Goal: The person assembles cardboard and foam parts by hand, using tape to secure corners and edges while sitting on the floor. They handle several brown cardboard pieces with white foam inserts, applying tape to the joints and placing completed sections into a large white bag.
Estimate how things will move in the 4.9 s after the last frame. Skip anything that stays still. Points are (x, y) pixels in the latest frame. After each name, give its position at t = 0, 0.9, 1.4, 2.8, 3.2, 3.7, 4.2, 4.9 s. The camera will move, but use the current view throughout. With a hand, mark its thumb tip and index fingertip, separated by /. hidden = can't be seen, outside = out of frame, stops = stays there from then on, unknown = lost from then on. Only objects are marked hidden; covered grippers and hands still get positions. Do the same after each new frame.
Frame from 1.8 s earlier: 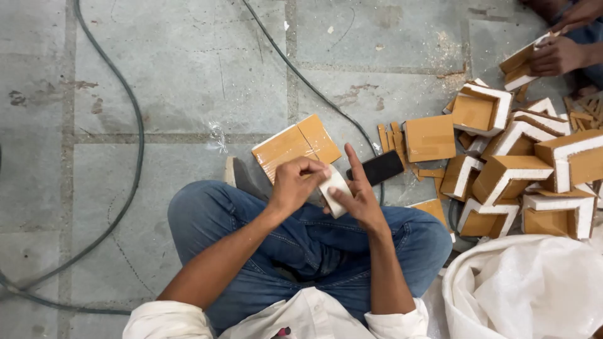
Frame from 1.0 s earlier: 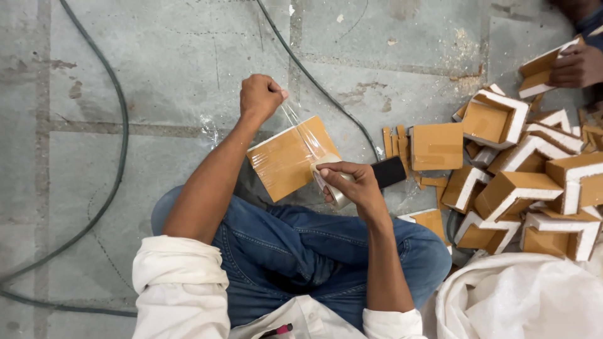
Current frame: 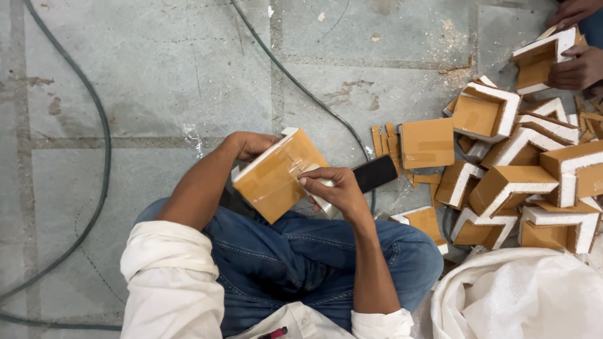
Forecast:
roll of clear tape: (322, 193) (315, 190) (319, 206) (308, 162) (313, 184) (314, 179) (288, 155) (290, 164)
three-walled cardboard and foam box: (281, 175) (282, 183) (282, 184) (284, 167) (295, 163) (298, 185) (307, 177) (307, 173)
left hand: (286, 155)/(292, 160) (303, 125)/(278, 145) (289, 111)/(276, 139) (282, 182)/(248, 123) (284, 183)/(251, 124) (280, 186)/(268, 128) (266, 157)/(286, 117) (270, 162)/(292, 127)
right hand: (303, 182)/(298, 180) (301, 181)/(294, 178) (312, 194)/(308, 188) (303, 156)/(299, 153) (304, 175)/(301, 172) (304, 177)/(306, 158) (277, 166)/(293, 139) (276, 171)/(282, 152)

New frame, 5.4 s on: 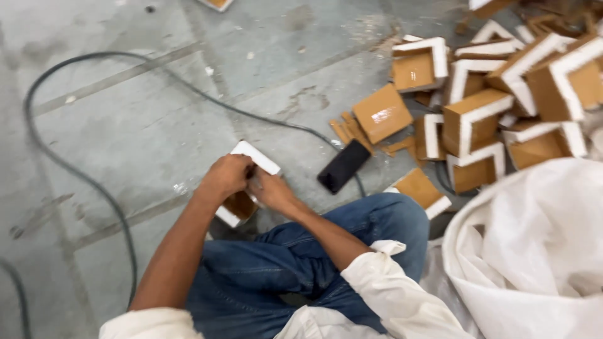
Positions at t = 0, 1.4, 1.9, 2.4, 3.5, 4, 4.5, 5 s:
roll of clear tape: hidden (263, 216) (262, 216) (261, 214) (306, 173) (322, 155) (317, 143) (324, 140)
three-walled cardboard and foam box: (245, 184) (226, 174) (232, 176) (230, 175) (228, 180) (279, 92) outside outside
left hand: (244, 176)/(250, 168) (242, 171)/(241, 174) (245, 172)/(243, 162) (243, 194)/(245, 178) (204, 190)/(193, 175) (261, 101)/(256, 103) (292, 136)/(284, 142) (322, 106)/(326, 91)
right hand: (248, 180)/(252, 160) (244, 230)/(246, 227) (246, 218)/(243, 220) (247, 206)/(245, 207) (299, 160)/(292, 162) (321, 145)/(312, 147) (316, 137)/(307, 141) (322, 133)/(313, 135)

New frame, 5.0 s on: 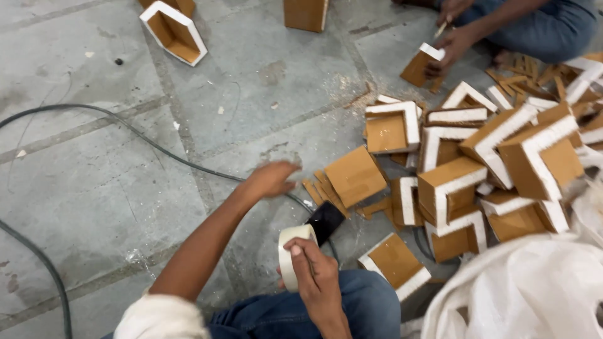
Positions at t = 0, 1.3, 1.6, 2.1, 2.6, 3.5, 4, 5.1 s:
roll of clear tape: (297, 256) outside outside (308, 334) (310, 330) (290, 331) (190, 338) (190, 289)
cardboard and foam corner piece: hidden hidden hidden hidden hidden outside (226, 266) (172, 238)
left hand: (296, 185)/(300, 166) (311, 279)/(291, 259) (339, 284)/(319, 267) (339, 294)/(336, 274) (342, 292)/(340, 271) (339, 304)/(333, 270) (243, 307)/(208, 245) (204, 246)/(175, 230)
right hand: (294, 249)/(284, 249) outside/(315, 329) (523, 337)/(505, 320) outside outside outside (250, 261)/(251, 246) (370, 174)/(377, 169)

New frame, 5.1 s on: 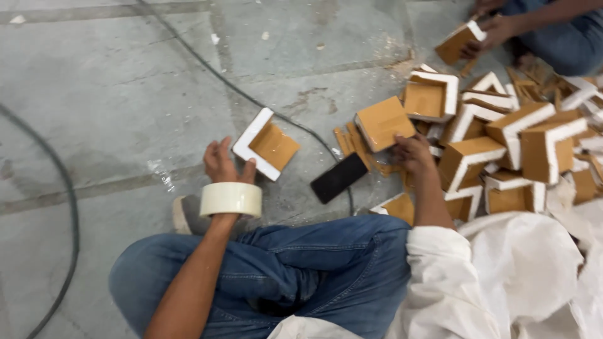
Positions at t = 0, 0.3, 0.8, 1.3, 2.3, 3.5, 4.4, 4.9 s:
roll of clear tape: (231, 200) (235, 199) (242, 214) (238, 202) (234, 210) (224, 208) (230, 191) (236, 192)
cardboard and foam corner piece: (267, 144) (267, 144) (267, 144) (267, 144) (267, 144) (267, 144) (242, 161) (246, 165)
cardboard and foam corner piece: (384, 123) (392, 113) (305, 153) (288, 142) (291, 140) (261, 141) (279, 134) (272, 136)
left hand: (252, 161)/(225, 138) (257, 160)/(231, 135) (294, 178)/(259, 132) (264, 154)/(251, 139) (271, 169)/(248, 136) (241, 154)/(253, 138) (237, 142)/(215, 131) (255, 147)/(232, 134)
right hand: (397, 135)/(401, 133) (420, 121)/(421, 113) (340, 137)/(330, 138) (310, 161)/(307, 143) (306, 155)/(303, 152) (304, 164)/(332, 104) (293, 136)/(293, 124) (286, 140)/(288, 128)

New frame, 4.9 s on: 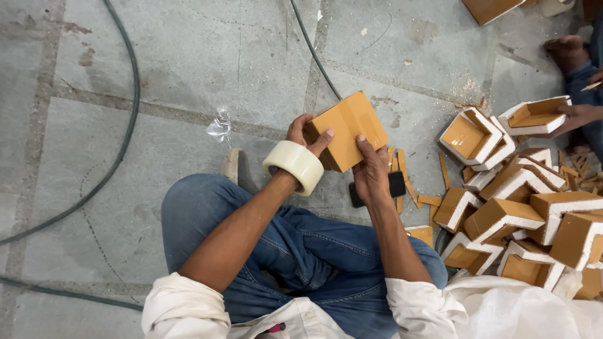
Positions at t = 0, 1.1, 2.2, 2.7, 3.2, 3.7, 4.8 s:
roll of clear tape: (293, 167) (292, 164) (290, 164) (291, 163) (303, 171) (391, 162) (393, 171)
cardboard and foam corner piece: (316, 146) (325, 147) (341, 159) (328, 151) (280, 153) stops
cardboard and foam corner piece: (349, 130) (353, 135) (358, 139) (355, 138) (336, 141) stops
left hand: (332, 133)/(311, 113) (331, 130)/(315, 113) (330, 130)/(313, 112) (333, 125)/(306, 104) (331, 127)/(329, 120) (371, 196)/(377, 185) (321, 40)/(312, 41)
right hand: (364, 138)/(366, 128) (358, 146)/(343, 139) (362, 148)/(343, 138) (374, 150)/(349, 140) (318, 210)/(348, 174) (393, 189)/(416, 159) (391, 176)/(417, 152)

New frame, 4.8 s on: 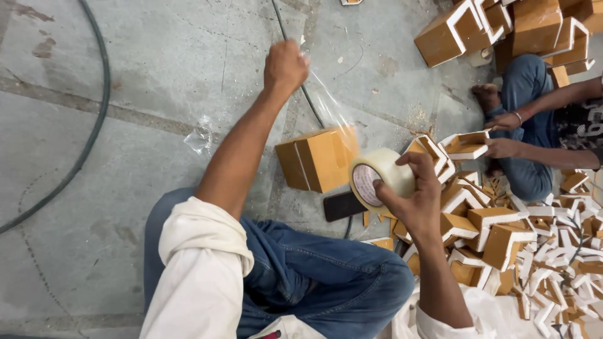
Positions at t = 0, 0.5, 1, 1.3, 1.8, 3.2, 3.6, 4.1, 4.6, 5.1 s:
roll of clear tape: (381, 179) (360, 169) (356, 168) (354, 173) (356, 179) (331, 202) (336, 198) (323, 213) (321, 210) (328, 206)
cardboard and foam corner piece: (293, 166) (293, 166) (297, 159) (300, 162) (332, 184) (432, 234) (427, 210) hidden hidden hidden
cardboard and foam corner piece: (329, 158) (329, 158) (326, 152) (325, 155) (343, 170) (410, 195) (411, 187) (402, 183) (409, 183) (407, 180)
left hand: (304, 56)/(296, 56) (304, 93)/(287, 82) (303, 132)/(293, 116) (286, 131)/(299, 108) (313, 131)/(303, 140) (330, 143)/(332, 132) (342, 191)/(359, 179) (333, 189)/(344, 191) (336, 191)/(340, 188) (331, 187)/(334, 184)
right hand: (379, 184)/(402, 162) (358, 173)/(377, 155) (352, 171)/(371, 155) (350, 174)/(365, 156) (351, 174)/(369, 160) (323, 201)/(340, 190) (323, 200)/(349, 177) (320, 190)/(333, 185) (327, 187)/(318, 183) (333, 194)/(331, 193)

